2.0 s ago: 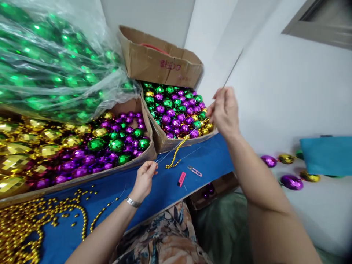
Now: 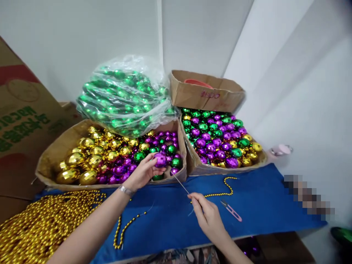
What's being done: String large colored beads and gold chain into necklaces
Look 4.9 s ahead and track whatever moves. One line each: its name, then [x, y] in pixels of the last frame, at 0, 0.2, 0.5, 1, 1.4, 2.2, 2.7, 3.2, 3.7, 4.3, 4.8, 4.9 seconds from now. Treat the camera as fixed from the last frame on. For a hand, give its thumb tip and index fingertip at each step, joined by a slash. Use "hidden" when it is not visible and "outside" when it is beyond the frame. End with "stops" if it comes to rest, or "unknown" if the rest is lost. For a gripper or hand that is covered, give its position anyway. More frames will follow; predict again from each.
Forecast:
long threading needle: [181, 184] [176, 185] [176, 183] [176, 188] [175, 197] [178, 190] [168, 188] [164, 190] [170, 195] [168, 203] stops
purple faceted bead: [160, 160] [155, 167] [156, 175] [155, 178] [162, 187] [160, 175] hidden hidden hidden hidden hidden hidden
purple faceted bead: hidden hidden hidden hidden hidden hidden [137, 167] [144, 177] [156, 186] [153, 195] stops
left hand: [158, 159]/[161, 155] [154, 169]/[155, 160] [156, 180]/[157, 164] [157, 187]/[157, 169] [164, 194]/[164, 176] [142, 168]/[142, 164] [134, 163]/[142, 155] [140, 172]/[148, 167] [159, 193]/[157, 175] [156, 203]/[153, 185] [154, 204]/[151, 187] [154, 204]/[151, 187]
right hand: [194, 201]/[188, 198] [191, 200]/[184, 197] [193, 197]/[186, 194] [194, 198]/[188, 194] [184, 203]/[178, 202] [191, 202]/[186, 199] [184, 202]/[178, 199] [181, 204]/[176, 201] [181, 202]/[175, 201] [179, 208]/[173, 206] [177, 210]/[171, 209] [177, 210]/[171, 210]

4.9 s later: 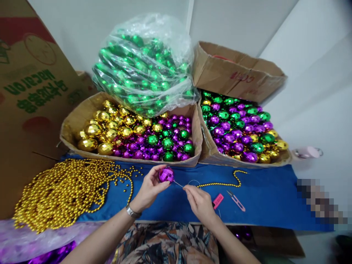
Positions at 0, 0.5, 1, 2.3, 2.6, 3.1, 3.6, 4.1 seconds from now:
long threading needle: [178, 184] [178, 186] [178, 188] [161, 180] [162, 181] [172, 188] [186, 181] [200, 169]
purple faceted bead: [166, 175] [166, 178] [166, 179] [170, 188] [171, 188] [176, 191] [190, 192] [203, 194]
small gold spacer bead: hidden hidden hidden [154, 176] [157, 178] [171, 186] hidden hidden
left hand: [170, 182]/[166, 167] [167, 179]/[167, 167] [167, 179]/[167, 168] [152, 175]/[154, 172] [156, 177]/[157, 173] [169, 184]/[169, 184] [189, 179]/[190, 178] [239, 144]/[234, 148]
right hand: [189, 191]/[183, 190] [188, 193]/[182, 191] [186, 194]/[181, 193] [181, 197]/[177, 196] [182, 196]/[178, 196] [185, 195]/[182, 193] [193, 187]/[186, 183] [208, 187]/[198, 186]

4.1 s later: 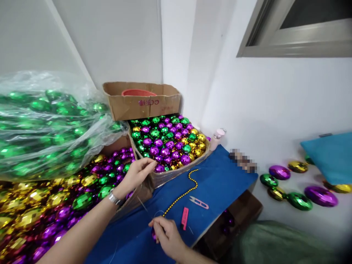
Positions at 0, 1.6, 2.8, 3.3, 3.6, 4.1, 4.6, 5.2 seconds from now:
long threading needle: [144, 206] [143, 217] [129, 242] [129, 243] [134, 248] [136, 252] [116, 253] [113, 251]
green faceted bead: hidden [118, 229] [89, 258] [89, 259] [105, 256] [113, 259] [128, 254] [126, 251]
left hand: [157, 165]/[158, 168] [113, 238]/[114, 214] outside/[97, 238] outside/[98, 237] outside/[115, 235] outside/[121, 239] outside [95, 256]/[100, 249]
right hand: [155, 223]/[149, 227] [160, 231]/[153, 232] [156, 238]/[150, 237] [156, 239]/[151, 239] [149, 245]/[144, 248] [145, 251]/[141, 257] stops

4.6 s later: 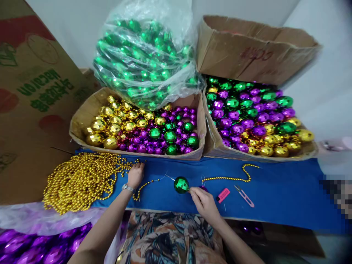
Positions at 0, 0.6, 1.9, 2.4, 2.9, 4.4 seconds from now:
long threading needle: [172, 178] [171, 175] [177, 173] outside outside [269, 164]
green faceted bead: [181, 185] [180, 183] hidden [191, 174] [188, 172] [192, 179]
small gold spacer bead: hidden [165, 172] hidden hidden hidden [236, 207]
left hand: [145, 168]/[145, 166] [163, 171]/[164, 169] [191, 196]/[194, 181] [194, 179]/[197, 169] [184, 176]/[194, 167] [284, 140]/[283, 129]
right hand: [193, 192]/[188, 193] [192, 191]/[186, 192] [192, 188]/[185, 186] [323, 211]/[305, 206] outside/[340, 206] [274, 190]/[255, 182]

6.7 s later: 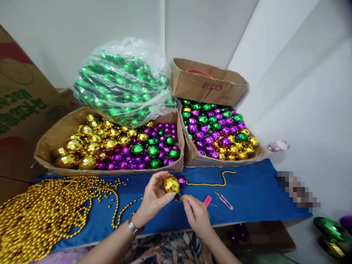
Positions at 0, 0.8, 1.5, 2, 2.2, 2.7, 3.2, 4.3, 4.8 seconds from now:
long threading needle: [180, 195] [153, 190] [153, 191] [154, 195] [155, 198] [162, 195] [160, 183] [211, 164] [176, 180]
gold faceted bead: [172, 186] [164, 199] [162, 198] [161, 200] [163, 203] [166, 204] [170, 206] [160, 188] [160, 188]
small gold spacer bead: hidden hidden [146, 187] [152, 194] hidden hidden hidden hidden [156, 196]
left hand: [174, 194]/[168, 175] [129, 183]/[130, 182] [146, 186]/[147, 183] [151, 192]/[151, 192] [151, 195]/[151, 196] [156, 196]/[156, 192] [172, 209]/[175, 206] [128, 200]/[130, 194] outside
right hand: [187, 201]/[180, 201] [176, 206]/[171, 211] [174, 205]/[171, 208] [171, 206]/[169, 206] [173, 207]/[170, 204] [169, 203]/[165, 204] [173, 196]/[166, 197] [206, 188]/[202, 185] unknown

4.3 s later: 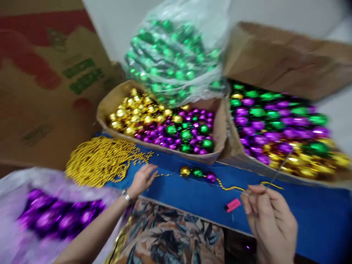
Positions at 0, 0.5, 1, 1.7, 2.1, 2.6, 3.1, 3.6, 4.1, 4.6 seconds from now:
long threading needle: [278, 171] [216, 173] [180, 174] [150, 196] [162, 186] [166, 184] [167, 183] [172, 187] [175, 190] [176, 191]
large purple faceted bead: hidden hidden hidden [128, 182] [143, 174] [151, 170] [150, 169] [160, 178] [162, 181] [164, 183]
left hand: [157, 172]/[159, 167] [83, 207]/[81, 210] [114, 203]/[112, 200] [120, 178]/[127, 174] [132, 166]/[146, 165] [156, 177]/[149, 160] [157, 177]/[147, 160] [157, 184]/[153, 165] [161, 192]/[158, 171] [162, 194]/[157, 174]

